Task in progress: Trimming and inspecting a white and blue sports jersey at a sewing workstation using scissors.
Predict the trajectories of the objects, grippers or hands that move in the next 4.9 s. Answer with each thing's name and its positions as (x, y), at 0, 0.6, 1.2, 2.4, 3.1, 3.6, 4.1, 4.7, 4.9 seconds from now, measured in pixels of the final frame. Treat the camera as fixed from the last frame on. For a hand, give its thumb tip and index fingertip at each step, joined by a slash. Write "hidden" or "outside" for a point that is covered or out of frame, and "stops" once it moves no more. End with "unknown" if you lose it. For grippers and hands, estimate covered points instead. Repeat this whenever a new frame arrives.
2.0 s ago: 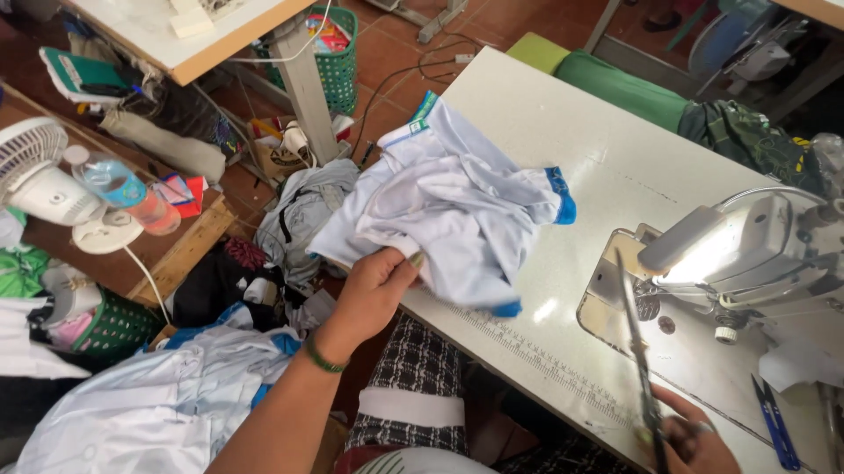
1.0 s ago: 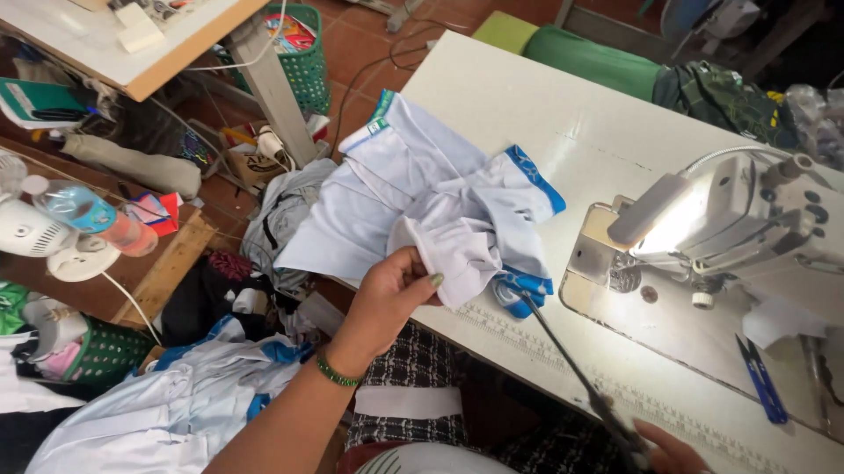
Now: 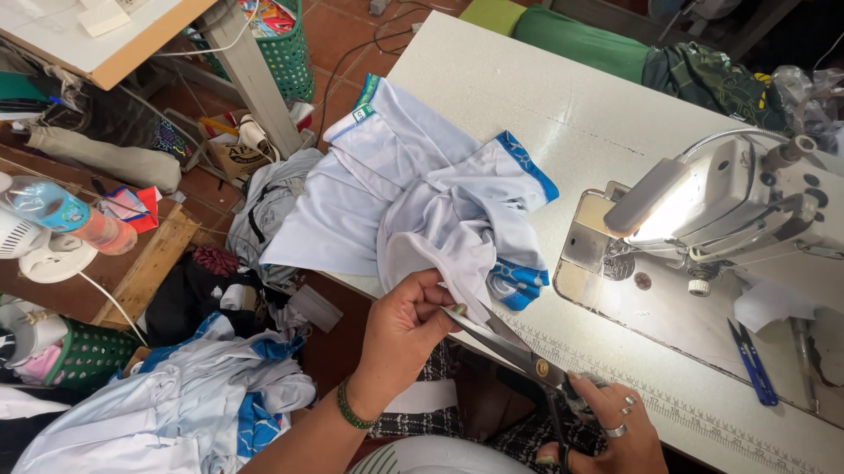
white and blue sports jersey: (419, 200) (421, 199) (428, 203) (426, 203) (425, 205) (420, 214) (423, 223) (432, 214) (433, 212)
large black tailor's scissors: (542, 369) (545, 359) (546, 363) (553, 364) (549, 370) (554, 375) stops
left hand: (461, 312)/(458, 278) (478, 322)/(457, 263) (475, 326)/(458, 267) (479, 311)/(468, 277) (466, 307)/(461, 281) (472, 301)/(469, 284) (476, 322)/(471, 307) (481, 322)/(472, 297) (482, 321)/(470, 295)

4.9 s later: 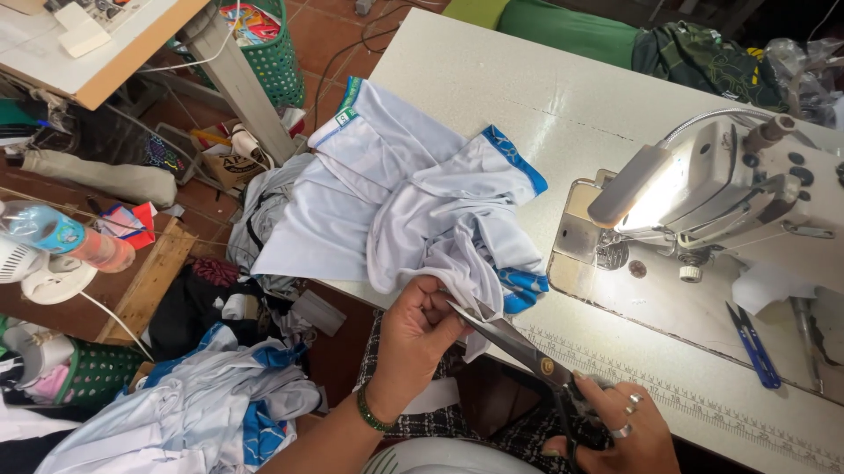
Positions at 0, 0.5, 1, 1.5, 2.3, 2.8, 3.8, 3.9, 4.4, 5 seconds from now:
large black tailor's scissors: (546, 366) (544, 363) (541, 360) (541, 360) (545, 372) (539, 372) (548, 386) stops
left hand: (467, 317)/(453, 291) (471, 313)/(447, 261) (477, 321)/(450, 265) (486, 338)/(457, 277) (458, 314)/(450, 290) (469, 327)/(447, 276) (458, 327)/(447, 311) (461, 328)/(450, 308) (467, 337)/(453, 299) (449, 313)/(445, 296)
right hand: (548, 442)/(582, 381) (546, 438)/(583, 378) (535, 437)/(573, 377) (535, 440)/(570, 377) (545, 449)/(580, 383) (535, 454)/(574, 384) (551, 449)/(580, 397) (554, 452)/(583, 400) (549, 456)/(578, 397) (546, 455)/(581, 394)

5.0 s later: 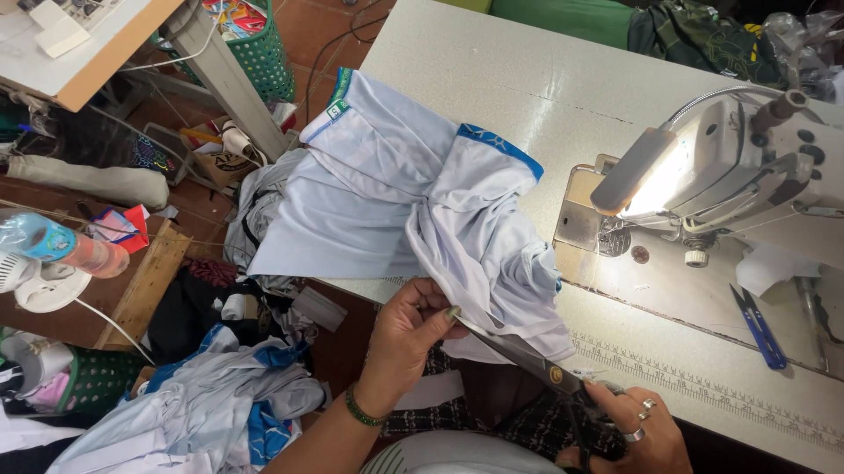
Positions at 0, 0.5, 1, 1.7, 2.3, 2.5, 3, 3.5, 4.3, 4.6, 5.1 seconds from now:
left hand: (456, 313)/(450, 295) (468, 324)/(459, 303) (481, 336)/(464, 289) (452, 275)/(452, 270) (469, 305)/(463, 292) (469, 303)/(463, 290) (471, 304)/(465, 290) (482, 318)/(474, 296) (442, 292)/(442, 288) (457, 311)/(459, 296) (469, 316)/(462, 302)
right hand: (558, 451)/(592, 388) (559, 455)/(596, 393) (557, 455)/(598, 388) (590, 446)/(606, 392) (568, 443)/(604, 385) (563, 445)/(601, 382) (563, 440)/(601, 384) (563, 435)/(601, 379) (568, 446)/(607, 388) (564, 443)/(601, 383) (560, 444)/(599, 381)

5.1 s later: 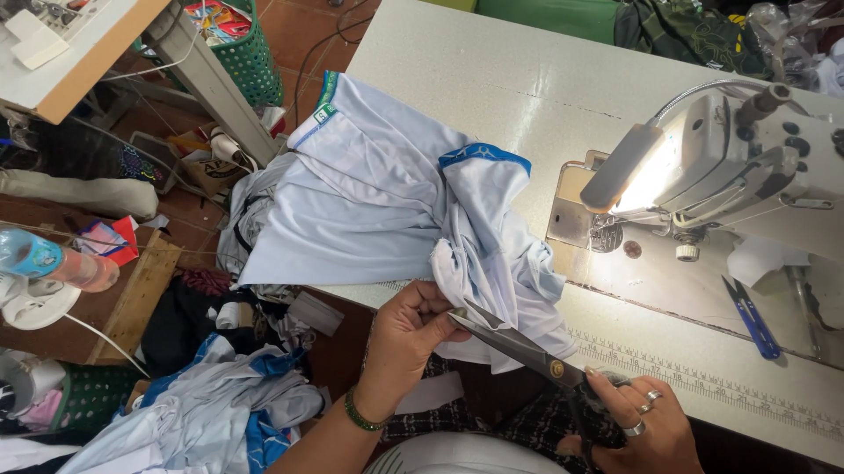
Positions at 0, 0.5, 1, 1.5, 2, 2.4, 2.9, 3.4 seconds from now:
white and blue sports jersey: (419, 217) (420, 218) (420, 216) (421, 218) (422, 218) (424, 219) (395, 203) (398, 187)
large black tailor's scissors: (557, 369) (557, 363) (556, 374) (559, 363) (547, 356) (547, 363) (683, 366) (753, 314)
left hand: (463, 317)/(456, 303) (477, 325)/(467, 299) (452, 279)/(446, 285) (457, 295)/(468, 299) (463, 301)/(473, 302) (465, 306)/(473, 312) (285, 154)/(294, 152) (498, 215)/(510, 188)
right hand: (557, 441)/(594, 377) (557, 440)/(595, 378) (562, 442)/(596, 386) (550, 434)/(592, 376) (545, 433)/(582, 372) (540, 450)/(580, 378) (664, 439)/(698, 384) (736, 369)/(764, 330)

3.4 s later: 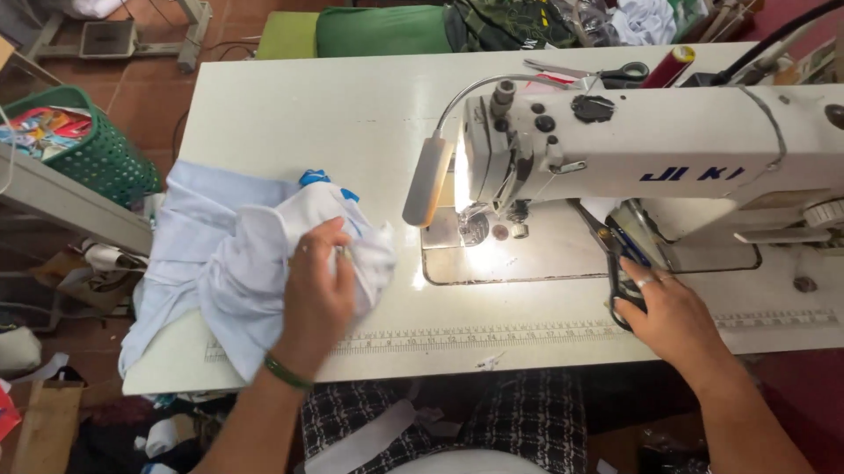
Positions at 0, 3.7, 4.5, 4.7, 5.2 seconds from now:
white and blue sports jersey: (257, 257) (244, 266) (272, 269) (308, 234) (290, 226)
left hand: (345, 257)/(346, 228) (364, 157)/(343, 112) (288, 251)/(269, 229) (307, 212)/(298, 165) (361, 202)/(368, 195)
right hand: (615, 305)/(625, 262) (776, 231)/(767, 228) (366, 305)/(366, 281) (384, 264)/(392, 261) (368, 263)/(384, 249)

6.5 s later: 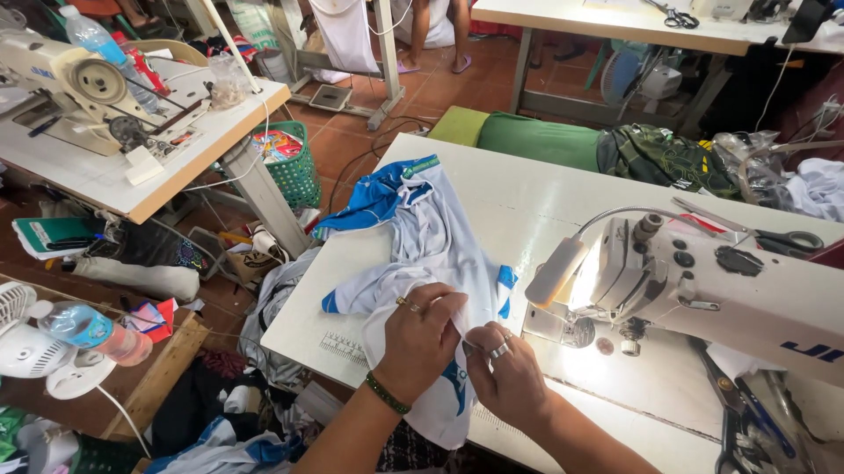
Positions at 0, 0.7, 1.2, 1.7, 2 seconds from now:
white and blue sports jersey: (422, 279) (430, 297) (420, 299) (423, 300) (433, 302)
left hand: (454, 308)/(461, 296) (495, 384)/(505, 371) (447, 323)/(448, 301) (414, 302)/(413, 315) (490, 386)/(468, 347)
right hand: (474, 349)/(472, 343) (493, 306)/(500, 330) (463, 352)/(466, 311) (462, 347)/(465, 347) (486, 311)/(495, 335)

